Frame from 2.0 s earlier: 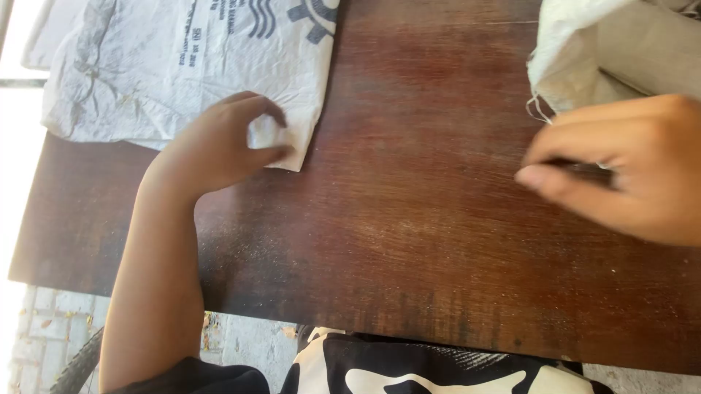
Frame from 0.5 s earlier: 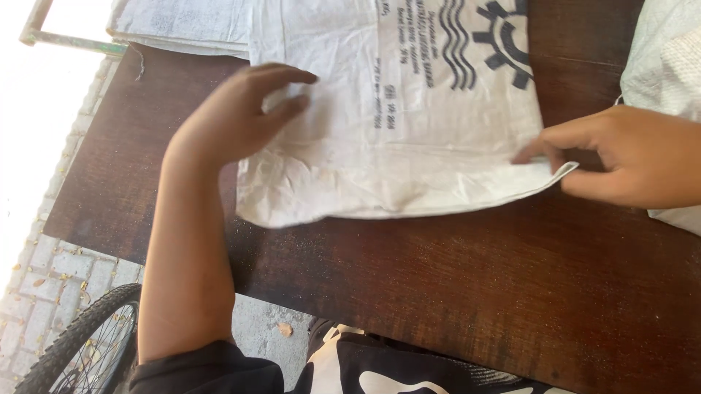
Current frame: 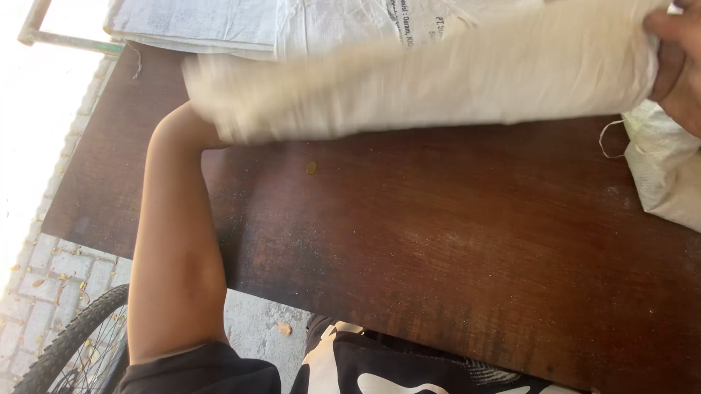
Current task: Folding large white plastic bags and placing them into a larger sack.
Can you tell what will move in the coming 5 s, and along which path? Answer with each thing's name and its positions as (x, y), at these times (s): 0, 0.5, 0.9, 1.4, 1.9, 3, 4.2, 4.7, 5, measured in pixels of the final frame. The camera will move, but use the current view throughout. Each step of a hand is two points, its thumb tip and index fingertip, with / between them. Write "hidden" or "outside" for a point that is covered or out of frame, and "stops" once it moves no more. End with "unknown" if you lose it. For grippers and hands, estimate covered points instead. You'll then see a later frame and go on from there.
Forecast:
white woven bag with dark print: (422, 71) (411, 44) (398, 48) (399, 16) (397, 27) (438, 85) (456, 90) (455, 95) (455, 96)
left hand: (273, 126)/(298, 82) (281, 51)/(286, 52) (298, 80)/(273, 28) (285, 85)/(242, 32) (292, 91)/(293, 46) (340, 113)/(338, 68) (358, 169)/(368, 149) (362, 154)/(375, 142) (363, 158)/(370, 153)

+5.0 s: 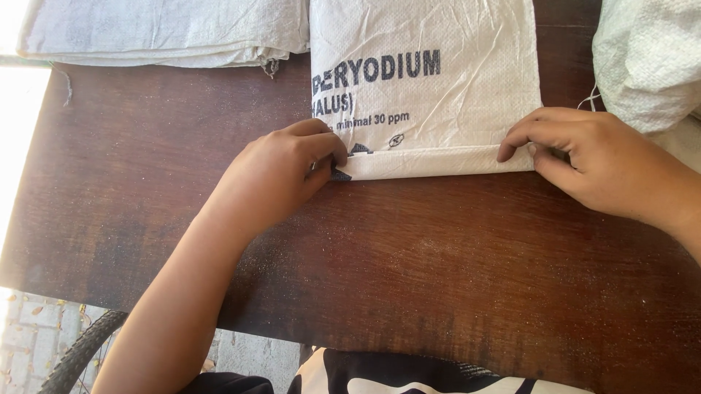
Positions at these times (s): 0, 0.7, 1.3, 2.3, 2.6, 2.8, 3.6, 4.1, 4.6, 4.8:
white woven bag with dark print: (425, 85) (426, 91) (435, 86) (441, 88) (446, 84) (443, 85) (446, 82) (448, 83) stops
left hand: (332, 167)/(340, 160) (320, 185)/(331, 167) (325, 156)/(336, 138) (327, 151)/(341, 135) (329, 141)/(344, 126) (338, 140)/(355, 113) (339, 156)/(393, 133) (350, 142)/(371, 126) (357, 143)/(369, 121) (361, 167)/(386, 131)
right hand: (533, 160)/(509, 153) (543, 176)/(524, 145) (523, 176)/(513, 149) (525, 169)/(511, 139) (459, 213)/(451, 154) (453, 196)/(433, 141) (524, 149)/(457, 139) (527, 147)/(484, 119) (499, 171)/(438, 144) (486, 163)/(427, 138)

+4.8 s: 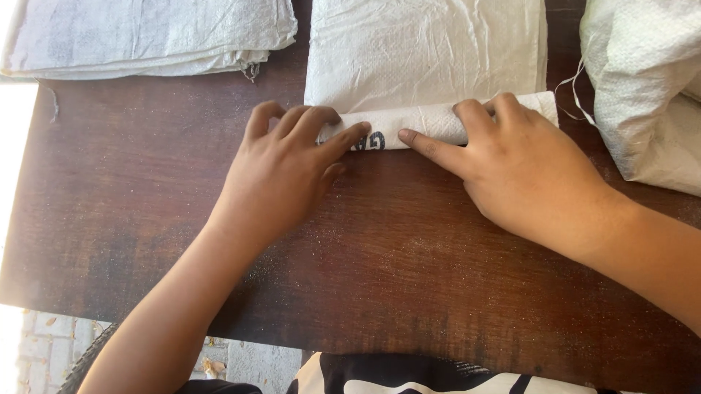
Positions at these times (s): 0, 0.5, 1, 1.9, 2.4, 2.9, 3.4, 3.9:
white woven bag with dark print: (427, 74) (428, 88) (424, 98) (443, 97) (443, 93) (447, 105) (436, 103) (438, 106)
left hand: (342, 162)/(365, 123) (341, 187)/(358, 164) (364, 205)/(365, 147) (376, 187)/(349, 160) (377, 211)/(384, 164) (378, 189)/(377, 171) (374, 155)/(359, 147) (371, 135)/(350, 153)
right hand: (469, 150)/(408, 128) (494, 194)/(442, 140) (423, 161)/(384, 107) (446, 186)/(467, 159) (442, 178)/(452, 147) (463, 205)/(472, 161) (447, 183)/(449, 145) (455, 160)/(496, 144)

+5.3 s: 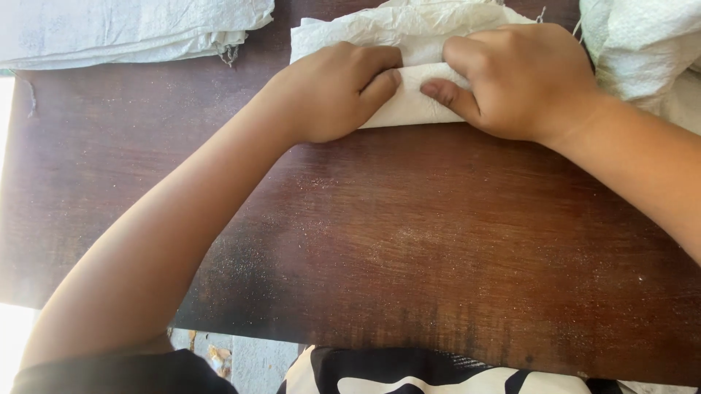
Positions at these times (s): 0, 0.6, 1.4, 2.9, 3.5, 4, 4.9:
white woven bag with dark print: (418, 71) (420, 67) (408, 67) (405, 48) (414, 42) (415, 113) (677, 119)
left hand: (397, 77)/(395, 66) (411, 72)/(372, 81) (362, 56)/(326, 84) unknown
right hand: (426, 94)/(467, 78) (429, 93)/(468, 72) (428, 104)/(477, 58) (417, 29)/(431, 7) (414, 14)/(445, 12) (435, 147)/(445, 81) outside

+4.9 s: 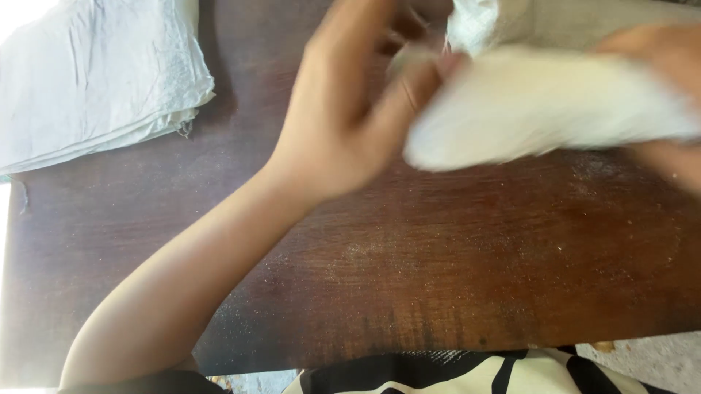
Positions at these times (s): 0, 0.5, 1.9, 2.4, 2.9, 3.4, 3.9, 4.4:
large white sack: (559, 24) (582, 61) (567, 65) (572, 59) (589, 57) (603, 45) (599, 35) (174, 95)
left hand: (438, 86)/(423, 33) (472, 23)/(439, 7) (452, 37)/(455, 52) (460, 45)/(456, 53) (461, 46)/(460, 52) (468, 55)/(461, 46) (467, 40)/(457, 29) (212, 100)/(194, 75)

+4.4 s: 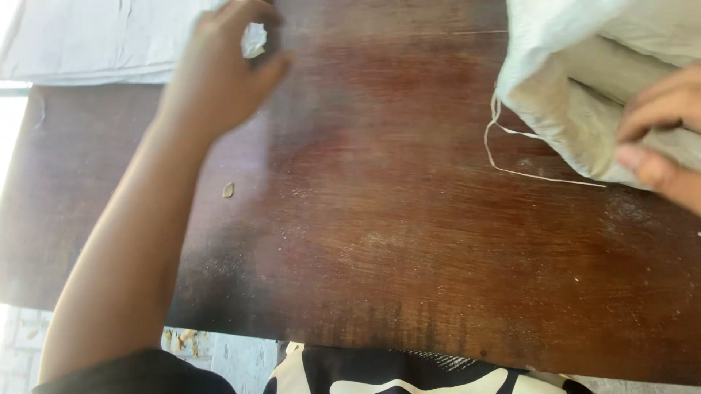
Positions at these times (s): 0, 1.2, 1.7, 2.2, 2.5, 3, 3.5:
plain white woven bag: (115, 37) (133, 51) (186, 46) (221, 49) (202, 59) (186, 27) (281, 86)
left hand: (285, 55)/(275, 25) (135, 88)/(123, 66) (118, 80)/(117, 45) (155, 95)/(148, 59) (99, 98)/(88, 59) (56, 64)/outside (120, 70)/(87, 66)
right hand: (612, 152)/(618, 132) (226, 30)/(227, 27) outside (416, 4)/outside (325, 74)/(311, 43) (244, 141)/(200, 48) (378, 159)/(366, 151)

